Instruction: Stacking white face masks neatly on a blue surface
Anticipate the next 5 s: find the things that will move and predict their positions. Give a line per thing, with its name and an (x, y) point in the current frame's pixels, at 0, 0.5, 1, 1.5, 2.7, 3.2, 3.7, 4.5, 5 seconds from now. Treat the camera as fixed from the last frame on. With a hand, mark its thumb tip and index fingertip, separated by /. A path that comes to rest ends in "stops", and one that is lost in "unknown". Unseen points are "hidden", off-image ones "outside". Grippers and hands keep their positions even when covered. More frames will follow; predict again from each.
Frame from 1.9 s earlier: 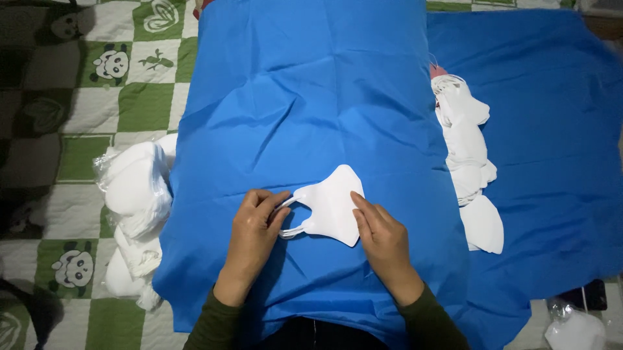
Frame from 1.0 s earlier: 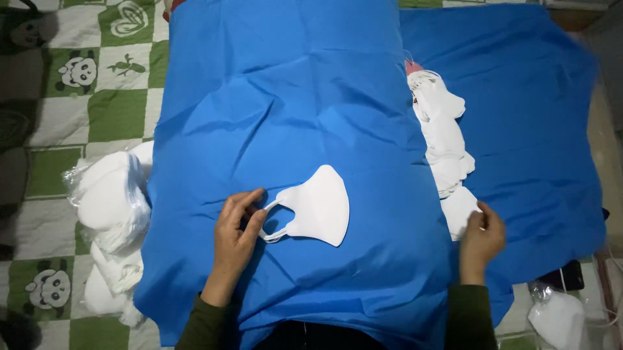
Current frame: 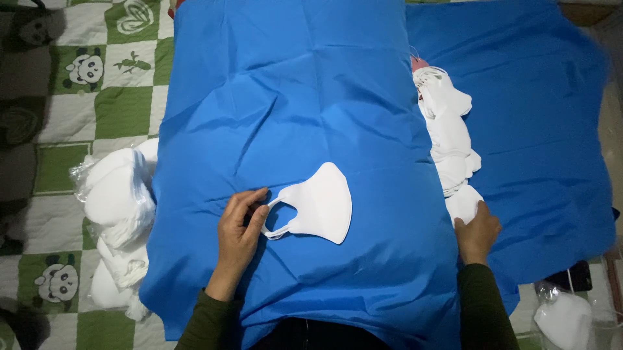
white folded face mask: (464, 205) (471, 209) (403, 232) (311, 211) (312, 203) stops
left hand: (266, 206)/(265, 190) (267, 208)/(267, 190) (289, 239)/(275, 188) (274, 216)/(272, 196) (278, 212)/(273, 188) (264, 207)/(262, 186) (266, 206)/(265, 186) (269, 208)/(266, 186) (271, 209)/(267, 187)
right hand: (454, 222)/(481, 204) (488, 218)/(502, 197) (435, 254)/(457, 223) (347, 221)/(358, 189) (364, 213)/(366, 190) (457, 223)/(474, 209) (458, 223)/(483, 208) (467, 223)/(484, 207) (459, 221)/(474, 203)

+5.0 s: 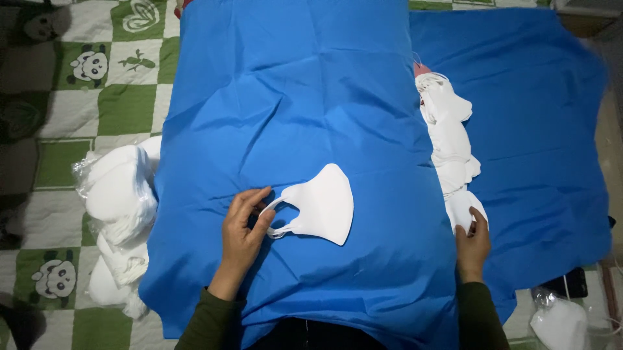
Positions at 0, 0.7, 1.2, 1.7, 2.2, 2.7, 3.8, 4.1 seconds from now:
white folded face mask: (465, 211) (464, 213) (466, 211) (466, 213) (498, 216) (346, 222) (319, 205) (322, 205)
left hand: (274, 209)/(269, 187) (275, 211)/(269, 187) (275, 211)/(269, 187) (275, 212)/(269, 188) (272, 215)/(266, 188) (300, 240)/(302, 199) (274, 211)/(280, 195) (284, 215)/(280, 192)
right hand: (459, 225)/(474, 207) (465, 229)/(480, 211) (467, 225)/(476, 206) (467, 225)/(472, 209) (516, 231)/(522, 230) (378, 236)/(384, 204) (346, 210)/(336, 193) (356, 214)/(352, 194)

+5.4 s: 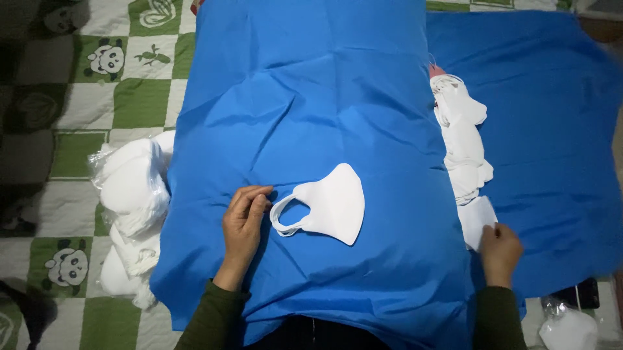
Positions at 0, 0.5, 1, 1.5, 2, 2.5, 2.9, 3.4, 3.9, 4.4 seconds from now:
white folded face mask: (478, 221) (463, 207) (355, 219) (344, 211) (330, 204) (330, 203) (339, 199) stops
left hand: (264, 197)/(271, 189) (273, 208)/(274, 183) (298, 220)/(301, 194) (286, 216)/(287, 193) (284, 212)/(284, 191) (288, 213)/(287, 192) (265, 201)/(266, 183) stops
right hand: (488, 230)/(492, 228) (485, 233)/(506, 209) (381, 228)/(382, 196) (372, 226)/(384, 186) (359, 214)/(356, 190) (361, 212)/(352, 193) (489, 212)/(491, 203) (467, 229)/(493, 225) (470, 227)/(496, 223) (474, 231)/(493, 217)

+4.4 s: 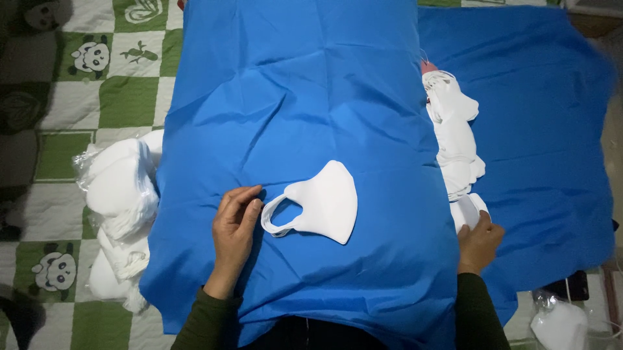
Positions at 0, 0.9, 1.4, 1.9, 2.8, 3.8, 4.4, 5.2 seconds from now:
white folded face mask: (468, 211) (509, 211) (375, 226) (332, 207) (326, 203) stops
white folded face mask: hidden (472, 220) (472, 220) (472, 220) (472, 220) (472, 220) (473, 212) (437, 249)
left hand: (256, 200)/(258, 186) (253, 205)/(253, 184) (320, 257)/(320, 198) (277, 213)/(278, 190) (277, 210)/(280, 192) (251, 201)/(255, 185) (251, 202)/(256, 187) (294, 229)/(287, 183)
right hand: (465, 226)/(484, 212) (519, 229)/(524, 228) (398, 243)/(417, 212) (356, 224)/(355, 201) (350, 219)/(348, 198) (462, 234)/(487, 222) (460, 228)/(489, 213) (466, 261)/(477, 242)

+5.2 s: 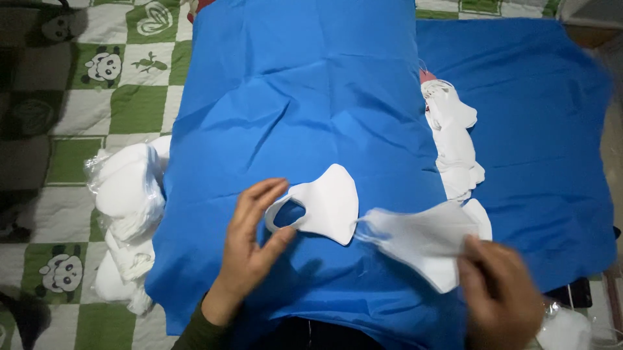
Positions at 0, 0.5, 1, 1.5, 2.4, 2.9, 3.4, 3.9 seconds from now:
white folded face mask: (428, 243) (336, 214) (328, 205) stops
left hand: (295, 229)/(289, 185) (287, 214)/(288, 192) (280, 211)/(282, 193) (279, 213)/(282, 195) (262, 202)/(263, 188) stops
right hand: (463, 263)/(473, 244) (365, 229)/(370, 200) (357, 210)/(355, 184) (356, 212)/(345, 191) (480, 245)/(497, 237) (469, 232)/(490, 221) (465, 232)/(487, 220) (483, 230)/(484, 228)

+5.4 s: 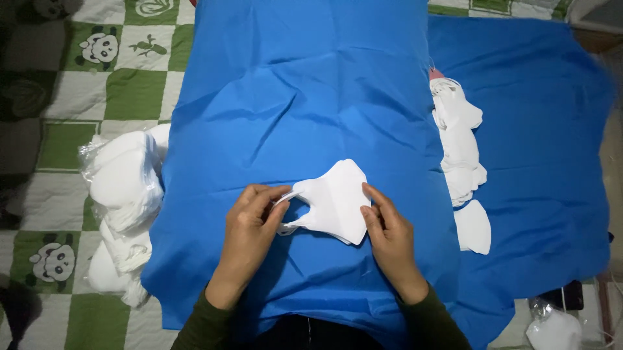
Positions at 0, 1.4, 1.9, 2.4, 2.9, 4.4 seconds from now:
white folded face mask: (473, 227) (473, 227) (473, 221) (480, 222) (419, 219) (334, 200)
left hand: (289, 206)/(290, 188) (263, 200)/(258, 178) (263, 199)/(262, 180) (263, 201)/(261, 181) (345, 249)/(323, 172) (283, 206)/(290, 187)
right hand: (366, 208)/(365, 184) (466, 237)/(489, 232) (463, 236)/(492, 229) (495, 235)/(502, 233) (445, 245)/(463, 220) (355, 215)/(348, 194)

